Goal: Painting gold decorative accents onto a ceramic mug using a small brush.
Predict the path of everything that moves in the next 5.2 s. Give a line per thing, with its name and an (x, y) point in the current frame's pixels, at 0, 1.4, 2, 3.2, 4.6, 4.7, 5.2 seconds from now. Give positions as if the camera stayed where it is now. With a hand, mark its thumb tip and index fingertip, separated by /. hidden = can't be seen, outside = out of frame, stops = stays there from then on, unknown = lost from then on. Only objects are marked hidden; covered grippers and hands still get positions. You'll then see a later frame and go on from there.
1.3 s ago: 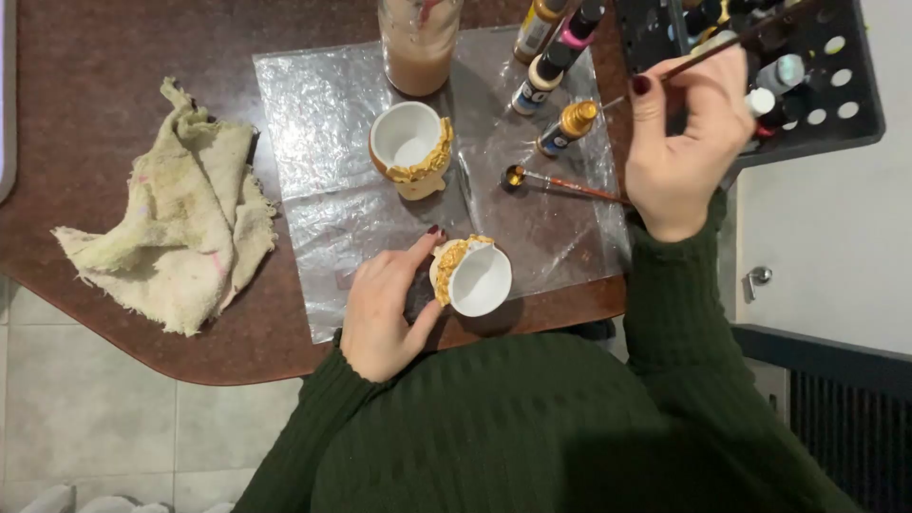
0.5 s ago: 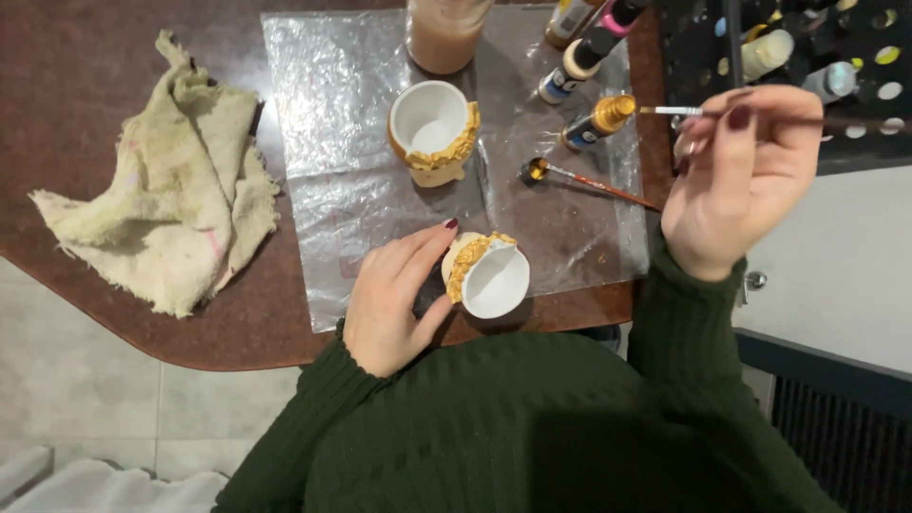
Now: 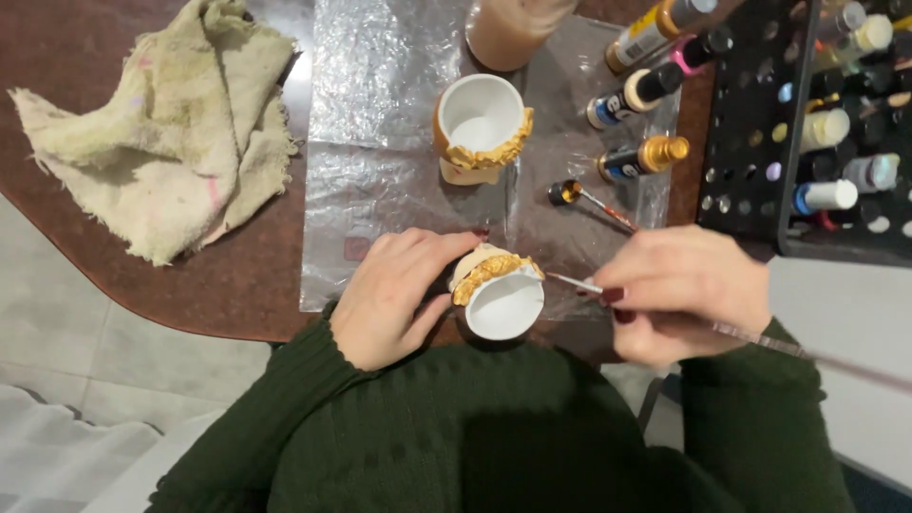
dark brown ceramic figurine mug with gold flower crown: (494, 291) (474, 310) (472, 302) stops
long dark maroon paintbrush: (734, 332) (684, 332) (669, 327) (642, 318) stops
left hand: (446, 301)/(472, 237) (450, 329)/(462, 267) (444, 333)/(460, 267) (433, 333)/(454, 266) stops
right hand: (613, 311)/(622, 294) (572, 295)/(582, 284) (563, 286)/(571, 281) (541, 293)/(551, 281) stops

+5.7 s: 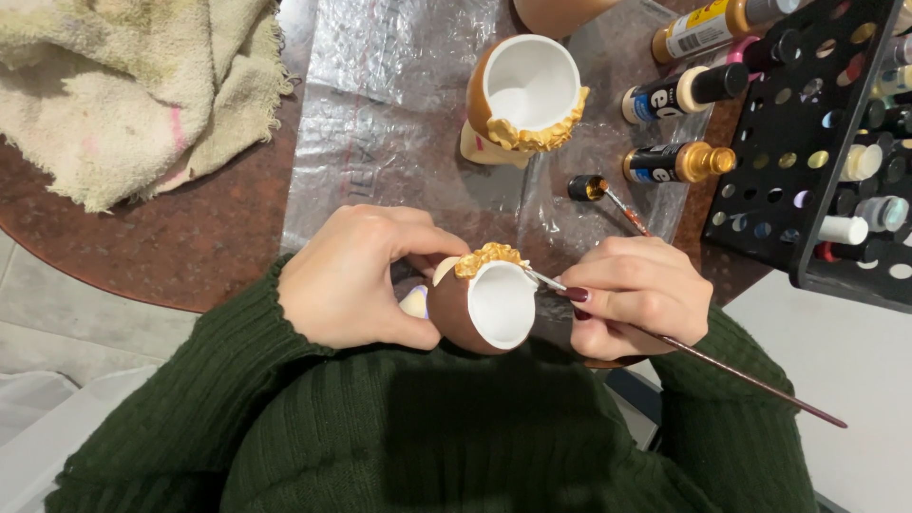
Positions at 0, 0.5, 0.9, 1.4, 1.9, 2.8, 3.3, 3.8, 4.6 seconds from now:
dark brown ceramic figurine mug with gold flower crown: (476, 299) (476, 299) (475, 299) (474, 299) (473, 302) (475, 324) (483, 321) stops
long dark maroon paintbrush: (687, 348) (692, 350) (693, 351) (695, 351) (885, 251) (853, 236) (705, 389) (689, 378) (711, 370)
left hand: (436, 329)/(469, 256) (434, 330)/(467, 256) (433, 331)/(466, 255) (435, 329)/(465, 258) (433, 331)/(464, 264) (446, 347)/(472, 278) (448, 352)/(471, 280) (445, 357)/(471, 281) (443, 357)/(469, 278)
right hand: (565, 306)/(588, 291) (568, 307)/(592, 289) (572, 303)/(593, 290) (573, 300)/(592, 291) (850, 248)/(844, 241) (843, 219)/(834, 214) (595, 323)/(607, 326) (585, 324)/(609, 323) (586, 308)/(618, 301)

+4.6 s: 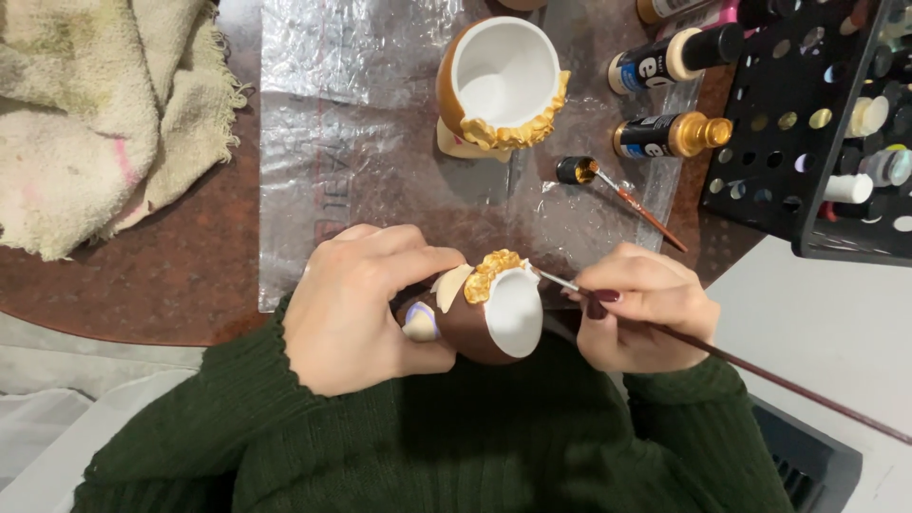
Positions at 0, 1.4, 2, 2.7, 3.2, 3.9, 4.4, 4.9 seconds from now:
dark brown ceramic figurine mug with gold flower crown: (479, 308) (479, 308) (480, 308) (480, 309) (481, 308) (481, 308) (479, 306) (476, 286)
long dark maroon paintbrush: (724, 356) (717, 354) (725, 359) (726, 360) (725, 360) (730, 366) (858, 247) (888, 144)
left hand: (439, 353)/(461, 269) (438, 354)/(460, 270) (438, 351)/(459, 269) (440, 353)/(461, 272) (439, 351)/(460, 273) (439, 353)/(460, 272) (437, 342)/(455, 262) (454, 306)/(453, 235)
right hand: (588, 291)/(621, 286) (581, 297)/(619, 290) (584, 297)/(622, 292) (588, 299)/(626, 296) (589, 298)/(629, 295) (592, 304)/(631, 304) (837, 244)/(845, 245) (833, 131)/(827, 134)

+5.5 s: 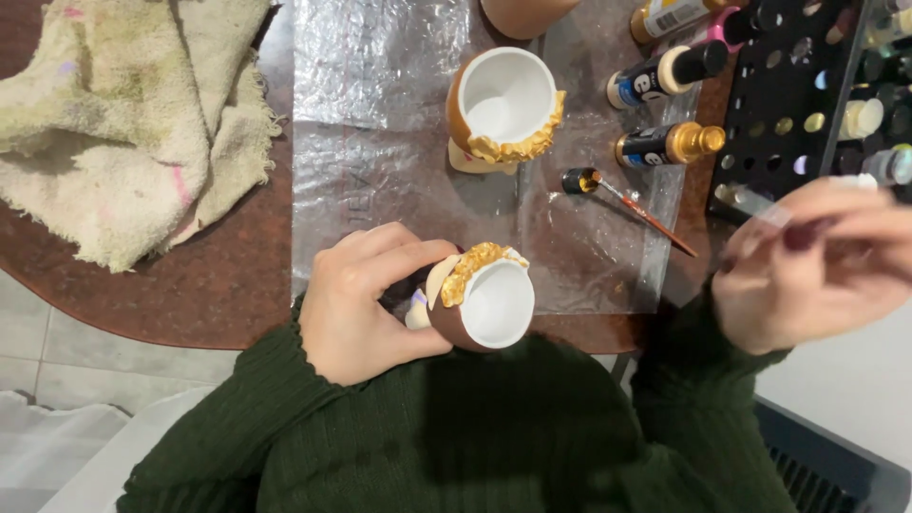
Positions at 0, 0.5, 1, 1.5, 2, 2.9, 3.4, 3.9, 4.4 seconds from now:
long dark maroon paintbrush: (841, 242) (666, 357) (637, 348) (637, 347) (639, 349) (643, 351) stops
left hand: (453, 325)/(451, 252) (443, 329)/(450, 252) (440, 330)/(449, 251) stops
right hand: (815, 210)/(837, 215) (577, 306)/(585, 298) (566, 306)/(579, 296) (557, 320)/(573, 298) (554, 325)/(572, 296) (561, 319)/(575, 300) (566, 319)/(581, 300) (563, 321)/(581, 300) (558, 330)/(577, 302)

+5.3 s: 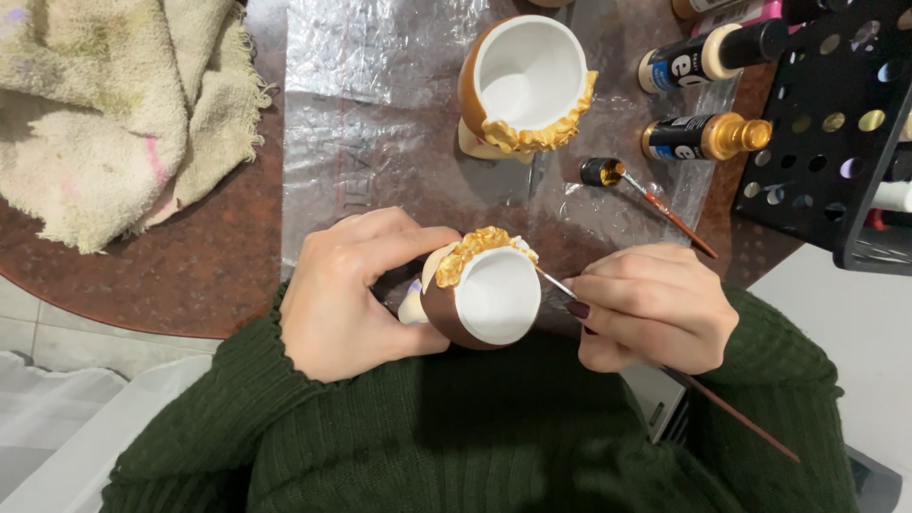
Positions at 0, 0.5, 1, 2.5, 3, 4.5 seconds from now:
long dark maroon paintbrush: (665, 362) (745, 299) (717, 277) (717, 287) (717, 290) (657, 365)
right hand: (577, 332)/(592, 298) (627, 284)/(638, 286) (611, 270)/(605, 266) (609, 264)/(615, 270) (607, 268)/(616, 274) (563, 336)/(590, 297)

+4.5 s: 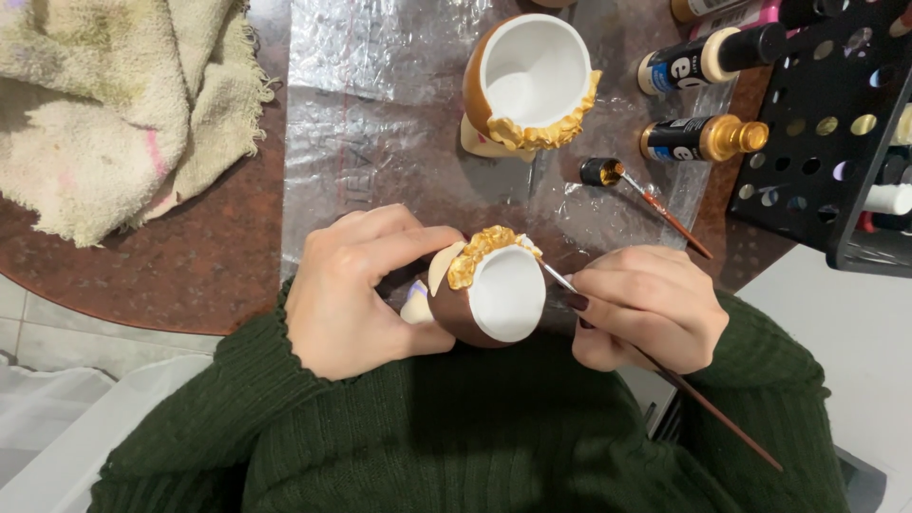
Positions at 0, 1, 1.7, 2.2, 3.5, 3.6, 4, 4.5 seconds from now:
long dark maroon paintbrush: (658, 363) (660, 361) (660, 360) (663, 363) (774, 171) (775, 181) (772, 184) (768, 191)
left hand: (438, 330)/(458, 244) (439, 330)/(460, 244) (437, 334)/(456, 247) (437, 334)/(457, 248) (481, 299)/(464, 233) stops
right hand: (565, 335)/(592, 295) (572, 345)/(597, 298) (574, 327)/(598, 298) (573, 327)/(598, 299) (638, 228)/(614, 224) (642, 229)/(618, 224) (628, 234)/(609, 227) (627, 239)/(607, 232)

